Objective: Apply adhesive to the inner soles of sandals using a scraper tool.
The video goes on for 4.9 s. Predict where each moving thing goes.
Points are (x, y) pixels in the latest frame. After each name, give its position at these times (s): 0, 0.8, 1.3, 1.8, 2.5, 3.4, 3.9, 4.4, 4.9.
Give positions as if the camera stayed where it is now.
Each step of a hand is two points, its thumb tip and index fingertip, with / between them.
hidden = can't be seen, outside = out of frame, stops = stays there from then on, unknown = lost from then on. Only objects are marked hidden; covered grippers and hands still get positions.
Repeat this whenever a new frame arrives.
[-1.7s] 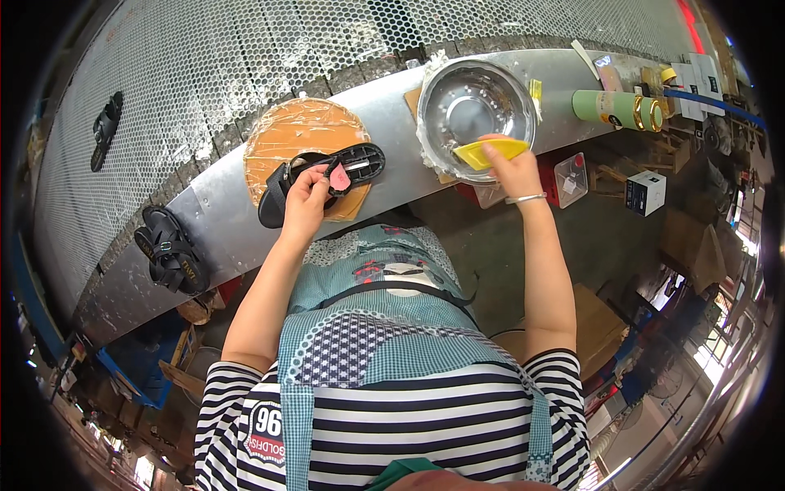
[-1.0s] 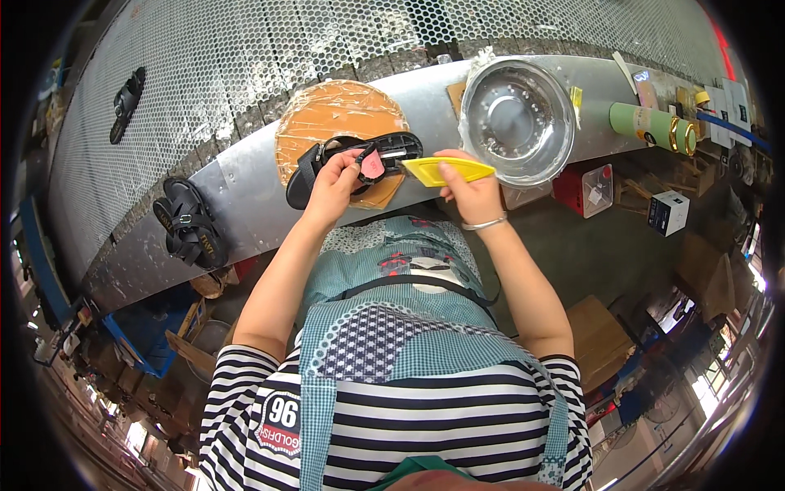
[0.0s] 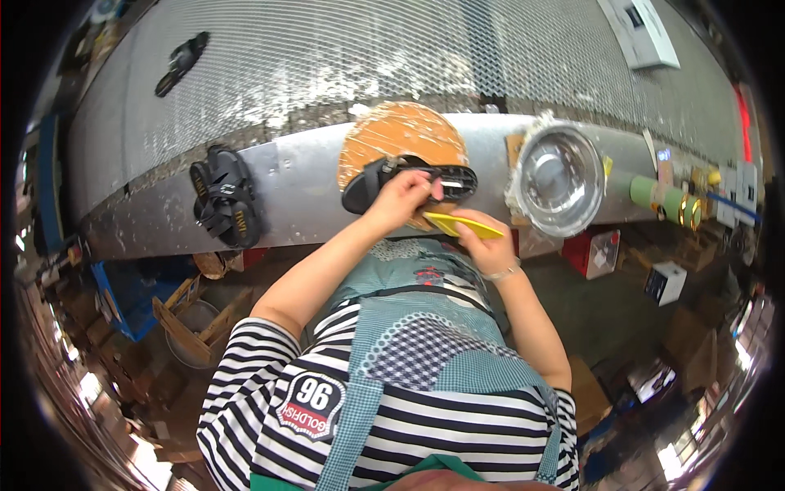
yellow scraper brush: (462, 225) (570, 204) (566, 209) (573, 215) (514, 205) (515, 189) (604, 205) (582, 209) (542, 194)
black strapped sandal: (407, 184) (387, 20) outside stops
black strapped sandal: (233, 195) (233, 195) (238, 189) (263, 175) (449, 188) (457, 172) (460, 167) (464, 167) (463, 174)
left hand: (426, 185)/(430, 187) (349, 36)/outside (207, 188)/(220, 182) (215, 189)/(241, 185) (433, 160)/(436, 182) (481, 179)/(469, 196) (481, 173)/(476, 183) (482, 181)/(475, 185) (478, 200)/(472, 199)
right hand: (461, 227)/(456, 215) (580, 201)/(575, 190) (572, 205)/(567, 194) (579, 212)/(575, 201) (502, 193)/(496, 194) (503, 180)/(498, 180) (599, 201)/(600, 193) (584, 200)/(576, 201) (539, 191)/(535, 181)

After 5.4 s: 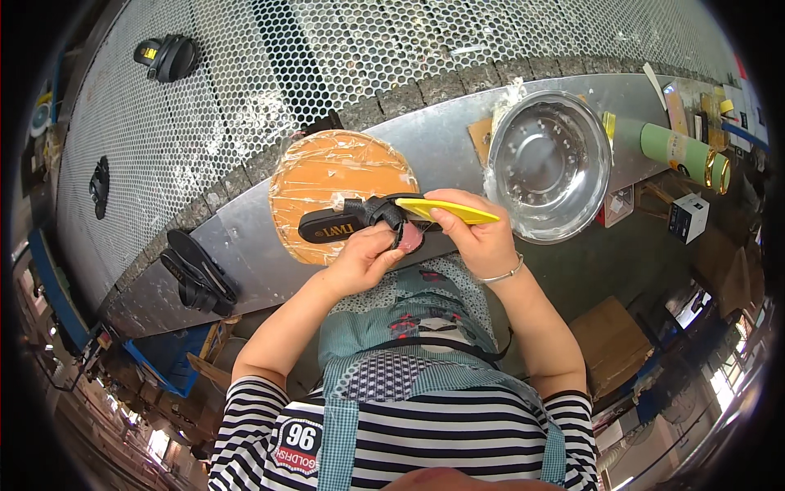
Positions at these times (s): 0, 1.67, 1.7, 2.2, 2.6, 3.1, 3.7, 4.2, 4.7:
yellow scraper brush: hidden (487, 221) (490, 222) (536, 230) (580, 192) (562, 209) (519, 193) (517, 218) (519, 169)
black strapped sandal: (368, 218) (399, 191) (398, 190) (407, 188) (410, 185) (421, 180) (430, 177) (437, 174) (445, 173)
left hand: (402, 254)/(404, 248) (417, 151)/(421, 189) (422, 150)/(421, 189) (432, 168)/(437, 187) (426, 179)/(426, 189) (428, 175)/(432, 182) (441, 168)/(445, 178) (453, 167)/(456, 178) (465, 171)/(462, 180)

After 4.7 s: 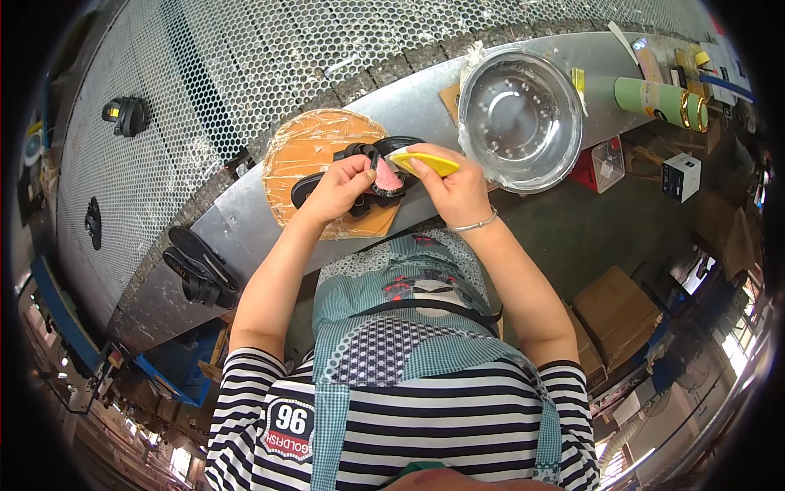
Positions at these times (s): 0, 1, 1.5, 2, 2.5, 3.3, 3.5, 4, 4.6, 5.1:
yellow scraper brush: (423, 162) (556, 141) (561, 152) (464, 168) (477, 149) (484, 134) (549, 129) (597, 112) (604, 113) (609, 106)
black strapped sandal: (358, 176) (376, 170) (382, 167) (390, 163) (397, 160) (407, 154) (418, 149) (451, 133) outside outside
left hand: (378, 170)/(377, 180) (402, 163)/(398, 175) (409, 162)/(406, 171) (420, 157)/(416, 169) (430, 152)/(425, 164) (444, 144)/(447, 156) (468, 149)/(465, 153) (450, 125)/(456, 126) (260, 180)/(212, 180) (213, 275)/(193, 276)
right hand: (417, 162)/(413, 148) (547, 136)/(548, 125) (562, 137)/(558, 138) (466, 172)/(450, 156) (472, 152)/(472, 138) (481, 136)/(477, 125) (541, 125)/(538, 114) (595, 104)/(589, 93) (603, 105)/(597, 95) (609, 98)/(603, 90)

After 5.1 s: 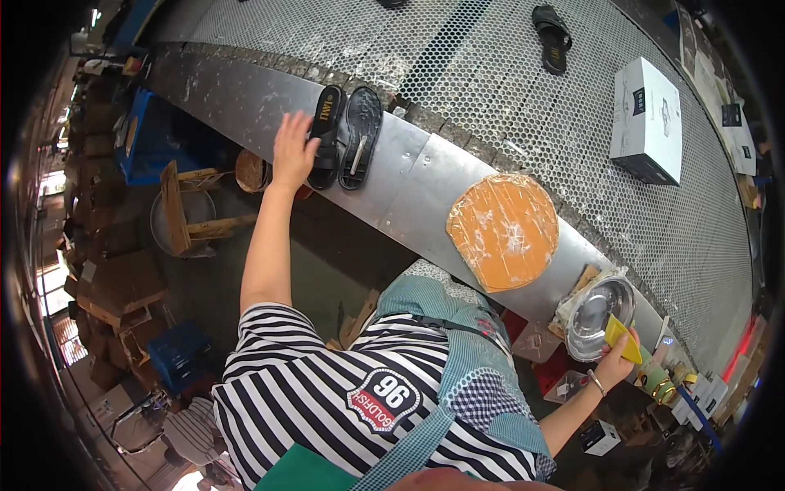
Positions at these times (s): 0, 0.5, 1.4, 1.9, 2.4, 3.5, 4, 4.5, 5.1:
yellow scraper brush: (622, 339) (621, 341) (622, 353) (628, 346) (630, 356) (576, 326) (564, 307) (580, 302) (617, 356)
black strapped sandal: (323, 137) (304, 133) (380, 128) (419, 173) (483, 242) (554, 298) (515, 271) (518, 269) (529, 268)
left hand: (312, 136)/(301, 117) (284, 129)/(289, 118) (341, 114)/(355, 114) (398, 152)/(400, 158) (501, 261)/(495, 252) (554, 267)/(555, 257) (554, 313)/(533, 294) (553, 284)/(546, 284) (555, 275)/(539, 276)
right hand: (627, 334)/(628, 328) (626, 336)/(627, 329) (627, 350)/(629, 343) (633, 344)/(634, 337) (635, 351)/(636, 345) (569, 322)/(566, 312) (558, 302)/(554, 290) (571, 294)/(574, 292) (617, 354)/(624, 349)

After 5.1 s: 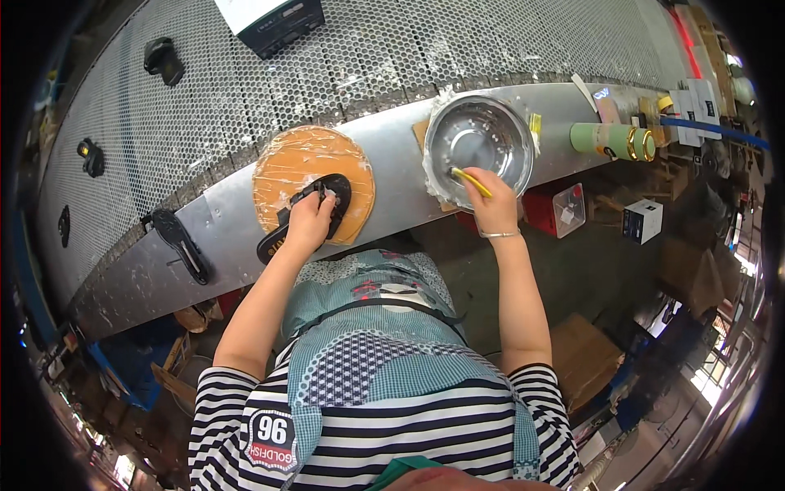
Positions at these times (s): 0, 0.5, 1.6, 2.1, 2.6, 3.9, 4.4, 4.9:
yellow scraper brush: (472, 183) (483, 178) (367, 191) (392, 190) (497, 173) (401, 178) (421, 169) (417, 157)
black strapped sandal: (304, 217) (314, 215) (318, 215) (322, 212) (324, 209) (347, 201) (354, 197) (357, 195)
left hand: (331, 195)/(327, 210) (338, 194)/(338, 203) (351, 193)/(344, 202) (355, 191)/(347, 202) (353, 189)/(344, 202) (378, 180)/(371, 191) (381, 179)/(378, 191) (387, 179)/(384, 188)
right hand: (470, 182)/(471, 170) (482, 165)/(475, 164) (367, 189)/(362, 177) (387, 193)/(380, 178) (494, 165)/(492, 162) (398, 181)/(394, 173) (414, 167)/(408, 165) (412, 152)/(405, 148)

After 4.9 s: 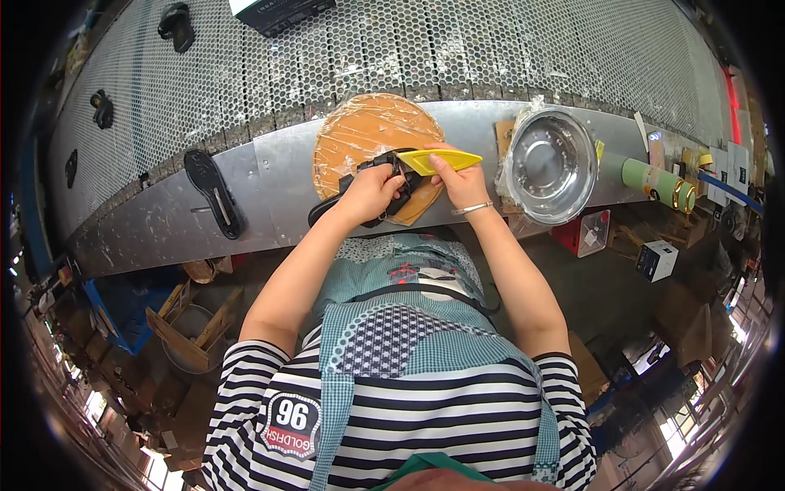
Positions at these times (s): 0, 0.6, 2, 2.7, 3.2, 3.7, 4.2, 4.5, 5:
yellow scraper brush: (438, 161) (454, 183) (456, 168) (611, 212) (603, 198) (587, 194) (467, 214) (460, 248) (538, 192)
black strapped sandal: (365, 189) (375, 186) (388, 182) (418, 174) (426, 172) (378, 188) (333, 187) (339, 186) (318, 161)
left hand: (401, 177)/(396, 185) (404, 162)/(403, 178) (414, 160)/(419, 171) (393, 159)/(404, 167) (364, 165)/(394, 176) (304, 166)/(343, 166) (283, 179)/(309, 174) (299, 170)/(325, 164) (283, 154)/(306, 144)
right hand: (432, 156)/(426, 148) (449, 182)/(442, 170) (450, 167)/(445, 164) (607, 205)/(601, 194) (610, 195)/(604, 182) (578, 198)/(582, 172) (449, 208)/(428, 190) (461, 247)/(432, 234) (529, 191)/(526, 175)

